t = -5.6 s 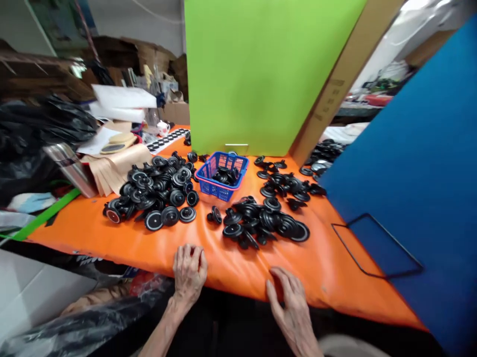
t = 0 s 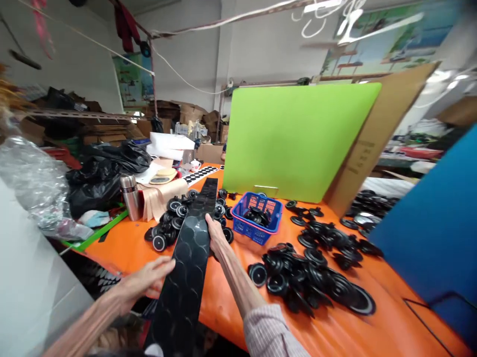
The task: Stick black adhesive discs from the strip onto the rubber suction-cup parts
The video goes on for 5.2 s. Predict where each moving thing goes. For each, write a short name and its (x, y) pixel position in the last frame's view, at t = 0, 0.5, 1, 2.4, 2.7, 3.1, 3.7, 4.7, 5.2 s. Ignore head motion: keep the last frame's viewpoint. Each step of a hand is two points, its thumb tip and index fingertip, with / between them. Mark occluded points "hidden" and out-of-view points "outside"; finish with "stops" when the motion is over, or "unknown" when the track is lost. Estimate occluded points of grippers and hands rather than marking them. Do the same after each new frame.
long black adhesive disc strip: (191, 256) (204, 243) (208, 246) (216, 248) stops
black rubber suction cup: (257, 274) (257, 274) (257, 274) (257, 274) (258, 275) (260, 320) (259, 343) (258, 344) (252, 342)
black adhesive disc: hidden hidden hidden (268, 331) outside (293, 356) (266, 342) (261, 340) (255, 338)
left hand: (177, 259)/(177, 264) (195, 267)/(194, 266) (192, 318)/(194, 306) (258, 311)/(254, 306) (264, 281)/(259, 273) (269, 319)/(258, 301) outside/(261, 318) (261, 339)/(257, 319) (257, 336)/(251, 317)

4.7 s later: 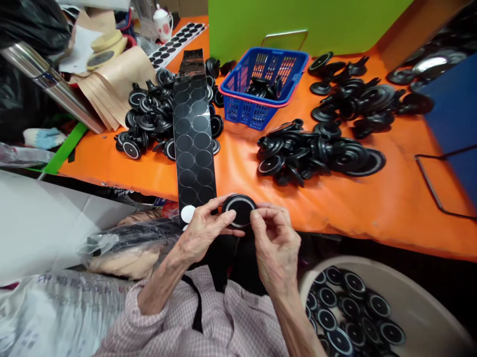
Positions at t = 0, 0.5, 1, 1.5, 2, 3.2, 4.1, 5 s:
long black adhesive disc strip: (194, 141) (194, 141) (194, 141) (194, 141) (196, 148) (200, 133) stops
black rubber suction cup: (239, 211) (234, 210) (244, 154) (261, 69) hidden hidden hidden hidden
black rubber suction cup: (270, 165) (270, 165) (270, 165) (270, 165) (270, 165) (270, 165) (250, 185) (240, 195)
black adhesive disc: (240, 211) (234, 210) (245, 148) (260, 60) hidden hidden hidden hidden
black adhesive disc: hidden hidden hidden hidden hidden (269, 198) (281, 181) (259, 198)
left hand: (239, 212)/(239, 196) (235, 210)/(233, 196) (200, 192)/(190, 183) (240, 70)/(242, 52) (198, 206)/(197, 199) (264, 181)/(255, 186) (258, 189)/(252, 180) (247, 203)/(242, 180)
right hand: (254, 211)/(252, 218) (249, 211)/(247, 216) (259, 137)/(262, 149) (268, 66)/(278, 74) (213, 210)/(211, 197) (275, 197)/(269, 197) (291, 186)/(286, 190) (273, 200)/(275, 196)

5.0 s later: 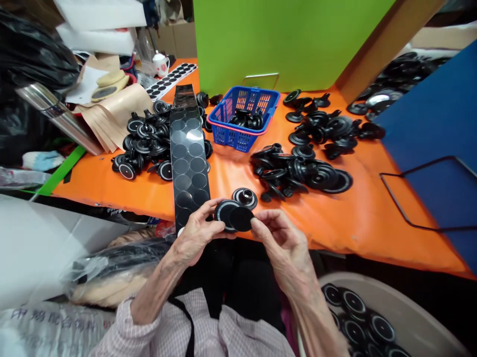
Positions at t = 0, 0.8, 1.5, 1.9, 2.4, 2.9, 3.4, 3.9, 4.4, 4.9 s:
long black adhesive disc strip: (189, 157) (189, 157) (189, 157) (189, 157) (189, 157) (187, 166) (185, 164) (194, 159) stops
black rubber suction cup: (227, 214) (232, 219) (230, 220) (228, 220) (236, 180) hidden hidden hidden hidden hidden
black rubber suction cup: (244, 198) (244, 198) (244, 198) (244, 198) (244, 198) (244, 198) (244, 198) (244, 198) (248, 196) (243, 211)
black adhesive disc: (241, 218) (234, 219) (230, 220) (227, 220) (236, 177) hidden hidden hidden hidden hidden
black adhesive disc: hidden hidden hidden hidden hidden (184, 216) (194, 216) (219, 220) (273, 225) (261, 221)
left hand: (231, 222)/(228, 201) (233, 229)/(231, 205) (230, 219)/(228, 206) (228, 219)/(225, 207) (238, 169)/(237, 163) (179, 215)/(170, 213) (189, 225)/(197, 223) (221, 218)/(217, 223) (251, 195)/(251, 188) (245, 213)/(247, 204)
right hand: (252, 220)/(256, 216) (247, 218)/(244, 226) (242, 219)/(240, 227) (240, 221)/(238, 227) (243, 171)/(243, 182) (207, 207)/(204, 203) (197, 223)/(194, 214) (223, 231)/(220, 219) (284, 230)/(277, 227) (274, 220)/(272, 226)

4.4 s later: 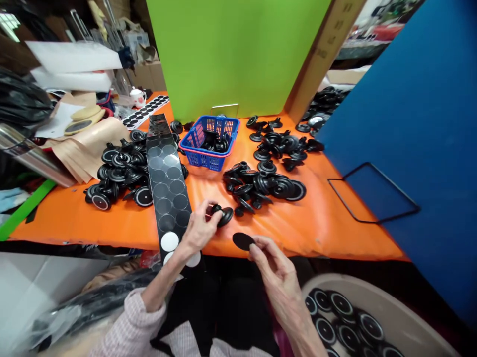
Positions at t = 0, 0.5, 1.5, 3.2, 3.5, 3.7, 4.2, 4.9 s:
long black adhesive disc strip: (168, 188) (168, 188) (168, 188) (168, 188) (160, 196) (161, 192) (165, 194) (173, 192)
black rubber suction cup: (221, 215) (215, 231) (214, 239) (190, 149) hidden hidden hidden hidden
black adhesive disc: (243, 241) (230, 239) (215, 239) (190, 148) hidden hidden hidden hidden
black adhesive disc: hidden hidden hidden (184, 238) (184, 238) (187, 237) (209, 229) (267, 229)
left hand: (222, 213)/(222, 207) (215, 233)/(218, 224) (211, 245)/(217, 228) (161, 217)/(150, 212) (179, 246)/(179, 247) (181, 246)/(183, 249) (169, 240)/(161, 241) (253, 206)/(242, 210)
right hand: (250, 246)/(246, 243) (239, 237)/(240, 243) (223, 237)/(223, 245) (193, 217)/(191, 214) (184, 249)/(185, 235) (186, 245)/(187, 234) (213, 233)/(206, 232) (273, 231)/(271, 232)

